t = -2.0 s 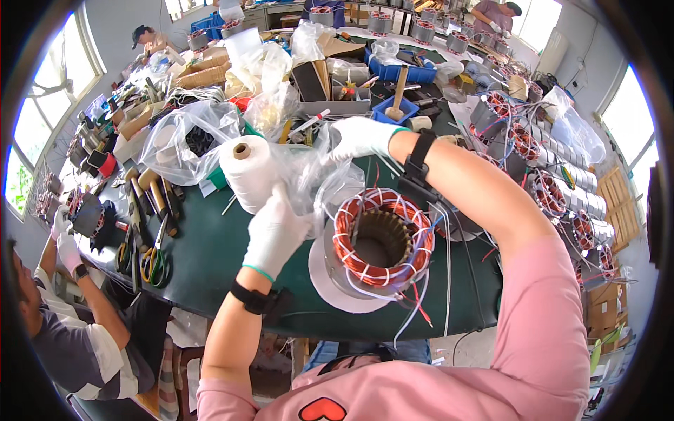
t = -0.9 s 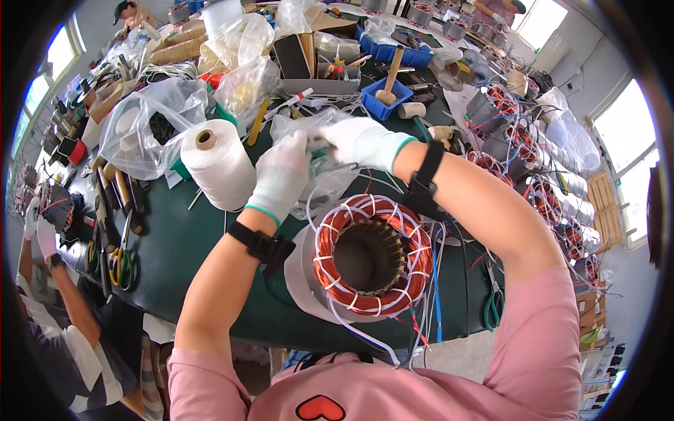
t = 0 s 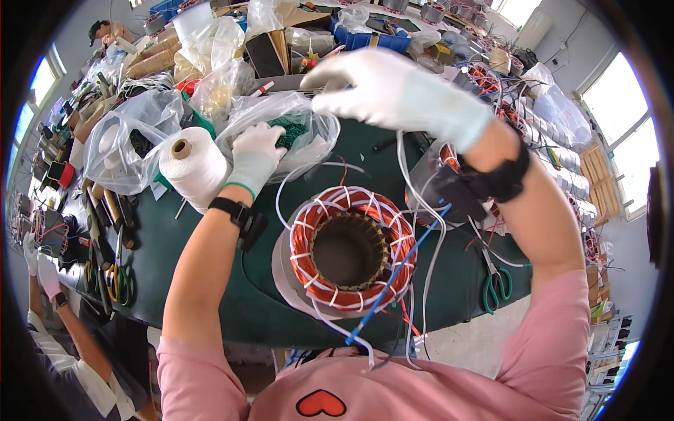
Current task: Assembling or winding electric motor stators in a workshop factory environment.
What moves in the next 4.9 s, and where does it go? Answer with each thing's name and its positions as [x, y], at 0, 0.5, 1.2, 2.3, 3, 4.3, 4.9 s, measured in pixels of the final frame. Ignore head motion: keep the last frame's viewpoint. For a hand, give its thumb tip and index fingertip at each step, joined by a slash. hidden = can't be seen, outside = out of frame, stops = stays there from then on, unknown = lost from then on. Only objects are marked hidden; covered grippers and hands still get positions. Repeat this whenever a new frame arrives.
small green wire cap: hidden hidden [288, 291] [403, 289] stops
left hand: [284, 147]/[280, 132] [274, 139]/[272, 135] [279, 324]/[286, 308] [252, 329]/[236, 267] [337, 323]/[371, 315] [361, 345]/[377, 342] [335, 332]/[334, 324]
right hand: [321, 107]/[313, 87] [596, 327]/[593, 286] [352, 353]/[341, 317] [421, 325]/[436, 274] [408, 362]/[392, 353] [495, 344]/[480, 331] [360, 333]/[354, 319]

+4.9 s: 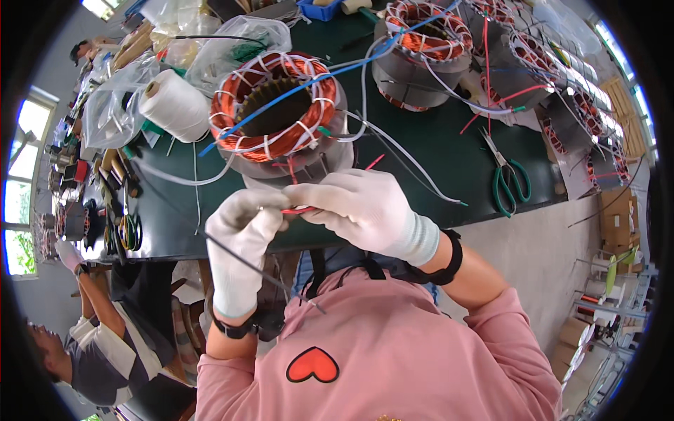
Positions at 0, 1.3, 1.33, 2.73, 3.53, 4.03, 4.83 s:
green-handled scissors: [505, 175] [505, 175] [505, 175] [505, 175] [518, 171] [378, 227] [388, 222]
left hand: [273, 208]/[277, 202] [268, 232]/[257, 220] [273, 232]/[264, 224] [298, 203]/[292, 198] [319, 195]/[313, 186] [312, 207]/[303, 195] [318, 209]/[323, 200]
right hand: [315, 216]/[297, 193] [309, 223]/[290, 205] [310, 223]/[291, 205] [506, 216]/[505, 214] [511, 184]/[517, 155] [364, 262]/[366, 195] [375, 249]/[384, 199]

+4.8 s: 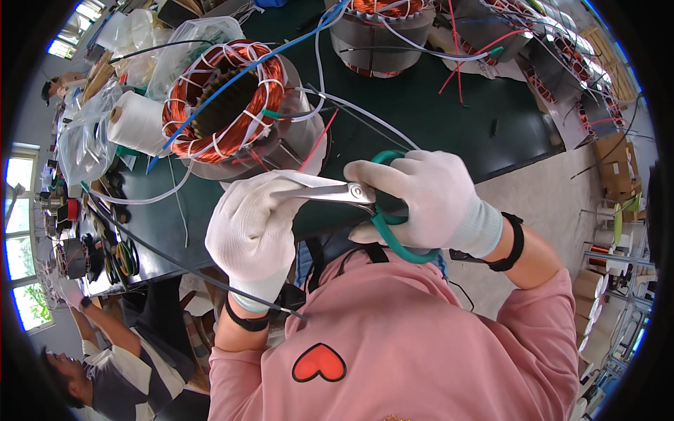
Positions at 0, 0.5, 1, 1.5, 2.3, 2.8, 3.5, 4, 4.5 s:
green-handled scissors: [371, 200] [366, 202] [533, 156] [531, 120] stops
short black sleeve: [493, 127] [493, 127] [493, 127] [495, 126] [333, 186] hidden hidden [322, 240] [240, 226]
small green wire cap: [465, 106] [465, 106] [465, 106] [465, 106] hidden hidden [233, 221] [264, 217] [263, 209]
left hand: [292, 199]/[294, 189] [301, 194]/[299, 183] [245, 238]/[254, 232] [462, 140]/[463, 117] [302, 249]/[299, 239] [208, 224]/[203, 218] [232, 226]/[212, 215] [274, 261]/[261, 249] [245, 238]/[234, 217]
right hand: [362, 231]/[361, 175] [354, 233]/[352, 173] [518, 140]/[527, 118] [488, 124]/[503, 126] [331, 198]/[322, 171] [256, 218]/[266, 203] [260, 212]/[269, 194] [322, 281]/[311, 248] [292, 191]/[274, 163]

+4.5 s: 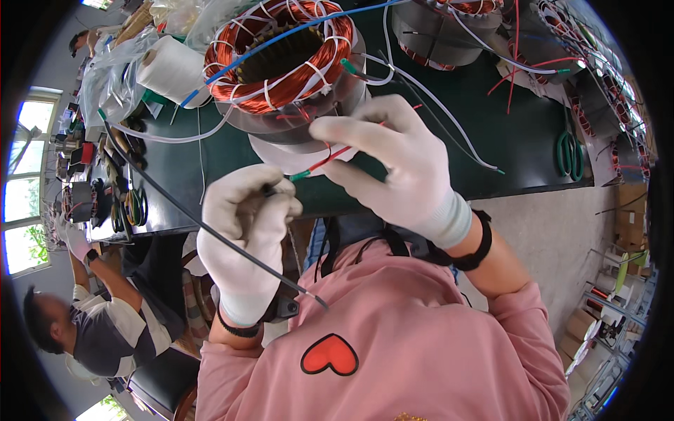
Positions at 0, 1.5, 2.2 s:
copper-wound motor stator with lead wires: [284, 68] [287, 71] [286, 109]
short black sleeve: [270, 191] [326, 79] [331, 120]
left hand: [273, 204]/[266, 179] [290, 111]/[264, 85] [426, 261]/[435, 225]
right hand: [334, 162]/[324, 127] [366, 48]/[353, 31] [466, 325]/[416, 279]

